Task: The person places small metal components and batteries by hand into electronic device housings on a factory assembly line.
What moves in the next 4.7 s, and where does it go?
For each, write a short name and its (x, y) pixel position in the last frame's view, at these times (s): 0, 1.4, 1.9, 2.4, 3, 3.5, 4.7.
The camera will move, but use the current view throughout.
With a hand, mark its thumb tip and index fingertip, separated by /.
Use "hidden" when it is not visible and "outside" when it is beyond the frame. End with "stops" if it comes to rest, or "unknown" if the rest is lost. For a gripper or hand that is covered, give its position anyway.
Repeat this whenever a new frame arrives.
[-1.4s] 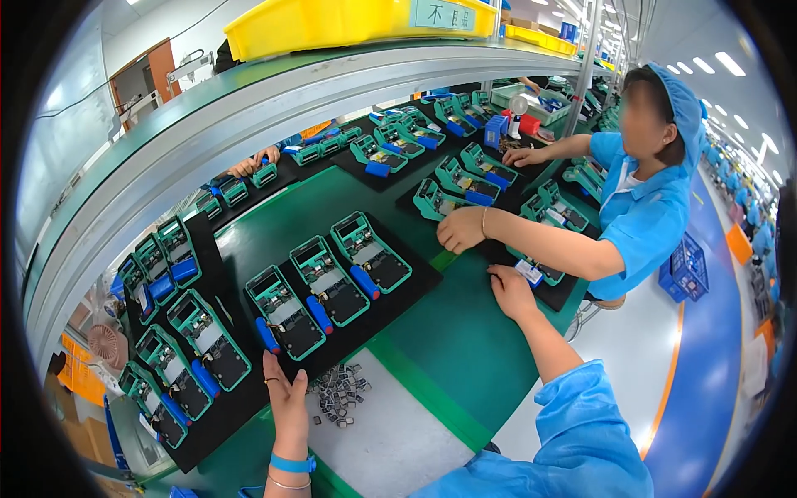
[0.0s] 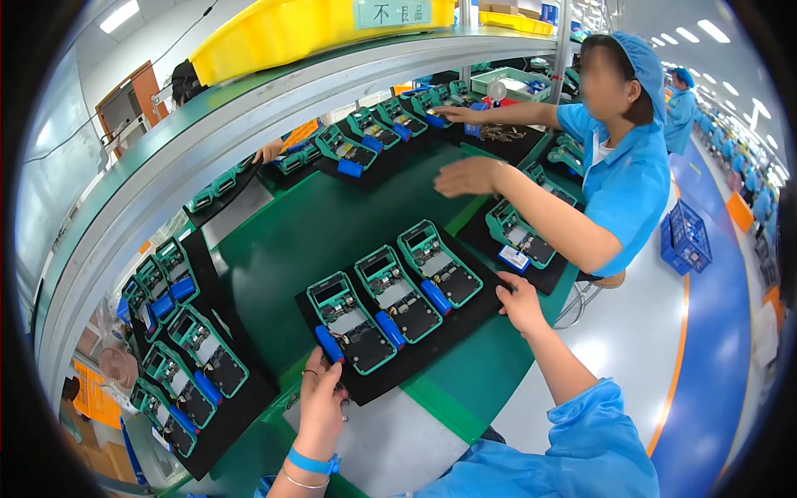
black foam tray with three green housings: (392, 305) (388, 294) (371, 297) stops
black foam tray with three green housings: hidden (196, 232) (196, 232) (203, 255) (216, 281) (222, 305) (226, 311)
left hand: (333, 365)/(323, 346) (390, 368)/(386, 337) (228, 345)/(217, 328) (200, 303)/(181, 304) (225, 333)/(212, 329) (218, 362)/(205, 362) (222, 380)/(199, 363)
right hand: (498, 289)/(499, 276) (424, 347)/(426, 320) (243, 279)/(251, 262) (275, 226)/(293, 209) (298, 245)/(308, 235) (313, 269)/(318, 260) (308, 289)/(317, 272)

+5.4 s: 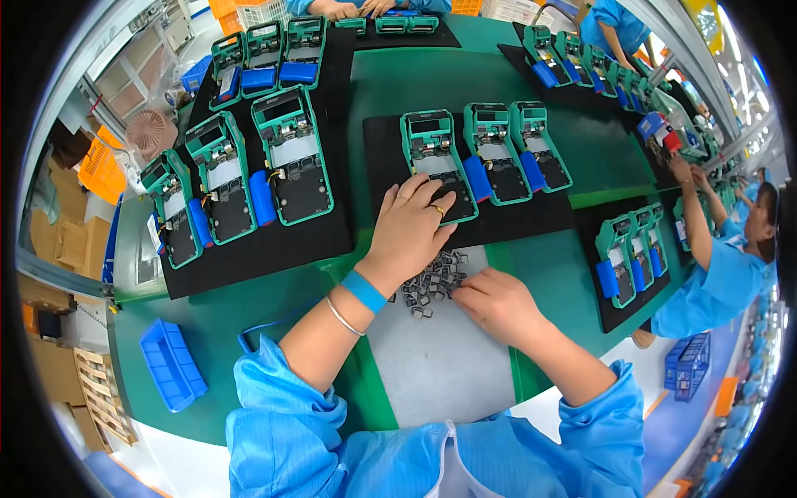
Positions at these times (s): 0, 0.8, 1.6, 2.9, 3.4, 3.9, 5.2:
left hand: (448, 227)/(450, 196) (443, 242)/(442, 212) (449, 244)/(446, 213) (447, 242)/(446, 214) (429, 238)/(432, 206) (505, 206)/(499, 164) (495, 234)/(489, 190)
right hand: (469, 305)/(462, 298) (456, 195)/(454, 189) (456, 172)/(452, 167) (448, 162)/(449, 157) (477, 292)/(479, 286) (485, 300)/(491, 298) (503, 179)/(503, 174)

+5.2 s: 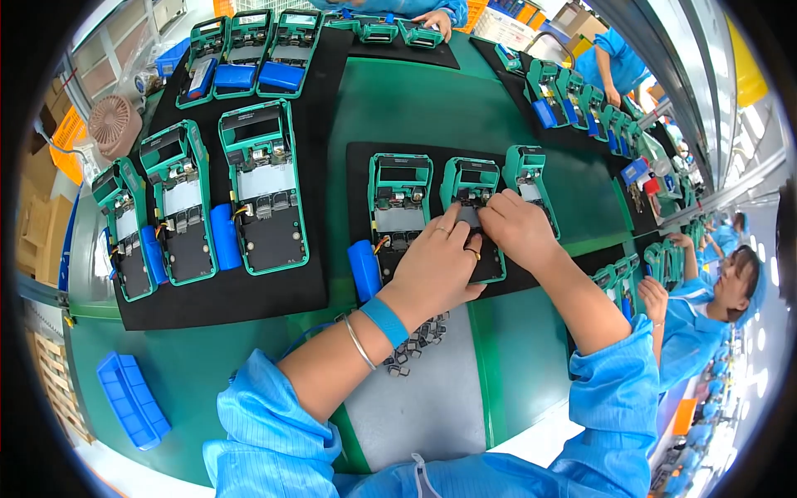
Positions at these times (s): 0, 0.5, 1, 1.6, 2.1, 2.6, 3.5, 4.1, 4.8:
black foam tray with three green housings: (453, 218) (453, 218) (453, 218) (453, 218) (453, 218) (453, 218) (453, 218) (453, 218) (483, 239)
left hand: (475, 284)/(476, 237) (474, 285)/(474, 239) (470, 278)/(471, 235) (466, 279)/(468, 235) (465, 276)/(466, 232) (532, 252)/(535, 213) (514, 277)/(527, 247) (511, 275)/(526, 244) (398, 299)/(359, 254)
right hand: (491, 225)/(493, 222) (487, 222)/(488, 216) (481, 263)/(487, 261) (454, 342)/(450, 332) (458, 348)/(455, 339) (500, 356)/(498, 348) (530, 224)/(531, 221) (530, 209)/(536, 207) (558, 275)/(557, 262)

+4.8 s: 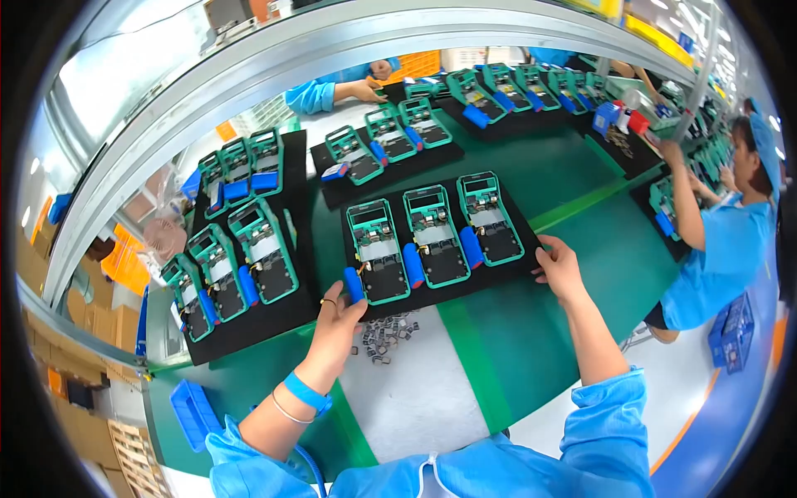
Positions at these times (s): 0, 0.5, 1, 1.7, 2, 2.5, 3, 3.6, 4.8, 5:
black foam tray with three green housings: (438, 243) (575, 285) (603, 248) stops
black foam tray with three green housings: (386, 147) (386, 147) (386, 147) (386, 147) (388, 146) (403, 179) (419, 246) (420, 238) stops
left hand: (367, 304)/(345, 283) (535, 348)/(502, 315) (574, 316)/(552, 291) (359, 207)/(328, 196) (348, 199)/(321, 197) (370, 236)/(342, 232) (375, 324)/(348, 292) (424, 291)/(413, 255) (420, 299)/(408, 268) (421, 299)/(410, 267)
right hand: (539, 250)/(539, 239) (644, 294)/(643, 287) (612, 232)/(613, 215) (514, 204)/(513, 194) (455, 159)/(467, 146) (486, 190)/(494, 179) (496, 282)/(496, 271) (439, 334)/(435, 328) (412, 249)/(406, 246) (415, 250)/(409, 247)

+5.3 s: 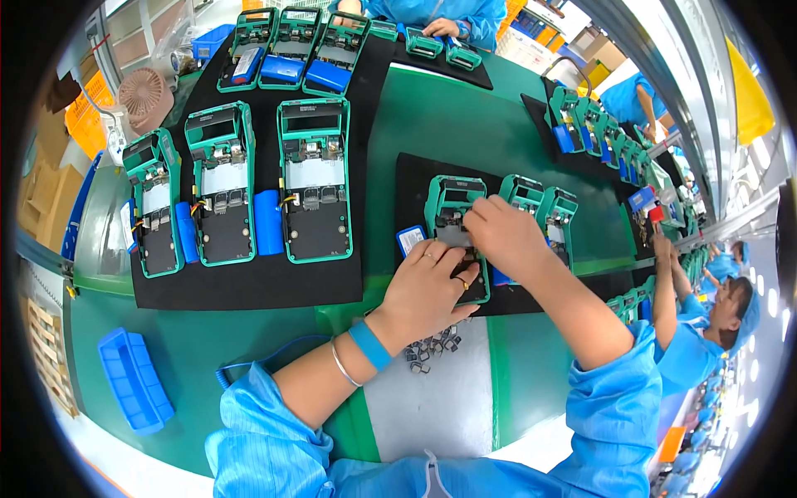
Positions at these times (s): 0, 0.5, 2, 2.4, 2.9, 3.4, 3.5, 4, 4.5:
left hand: (470, 305)/(474, 268) (458, 300)/(468, 263) (503, 295)/(515, 260) (505, 294)/(516, 259) (505, 295)/(515, 260) (501, 287)/(511, 256) (504, 289)/(514, 257) (502, 286)/(511, 252) (499, 286)/(504, 254)
right hand: (478, 236)/(476, 228) (468, 349)/(470, 343) (521, 243)/(523, 240) (524, 244)/(526, 239) (523, 237)/(524, 234) (507, 286)/(513, 282) (481, 336)/(485, 329) (472, 362)/(465, 351) (450, 361)/(452, 359)

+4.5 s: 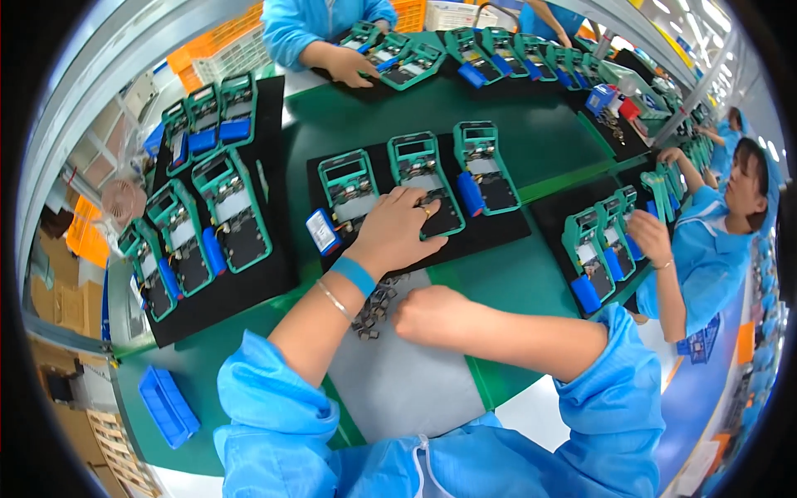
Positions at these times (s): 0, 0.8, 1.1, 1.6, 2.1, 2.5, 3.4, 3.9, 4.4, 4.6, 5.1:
black foam tray with three green housings: (421, 193) (421, 193) (421, 193) (421, 193) (421, 193) (421, 193) (427, 204) (537, 268) (553, 284) stops
black foam tray with three green housings: (386, 60) (386, 60) (386, 60) (386, 60) (386, 60) (386, 60) (386, 60) (386, 60) (386, 60) (386, 60) (378, 111)
left hand: (438, 240)/(434, 209) (489, 232)/(491, 200) (492, 233)/(492, 200) (494, 232)/(493, 200) (494, 231)/(493, 199) (494, 231)/(493, 200) (326, 212)/(314, 207) (490, 330)/(463, 295) (429, 241)/(421, 217) (339, 154)/(316, 145) (335, 162)/(317, 162)
right hand: (416, 328)/(417, 326) (501, 184)/(501, 180) (498, 181)/(497, 177) (499, 183)/(498, 180) (498, 181)/(496, 178) (497, 174)/(493, 170) (525, 219)/(523, 205) (614, 279)/(613, 268) (545, 180)/(540, 166) (468, 136)/(468, 124) (457, 137)/(464, 126)

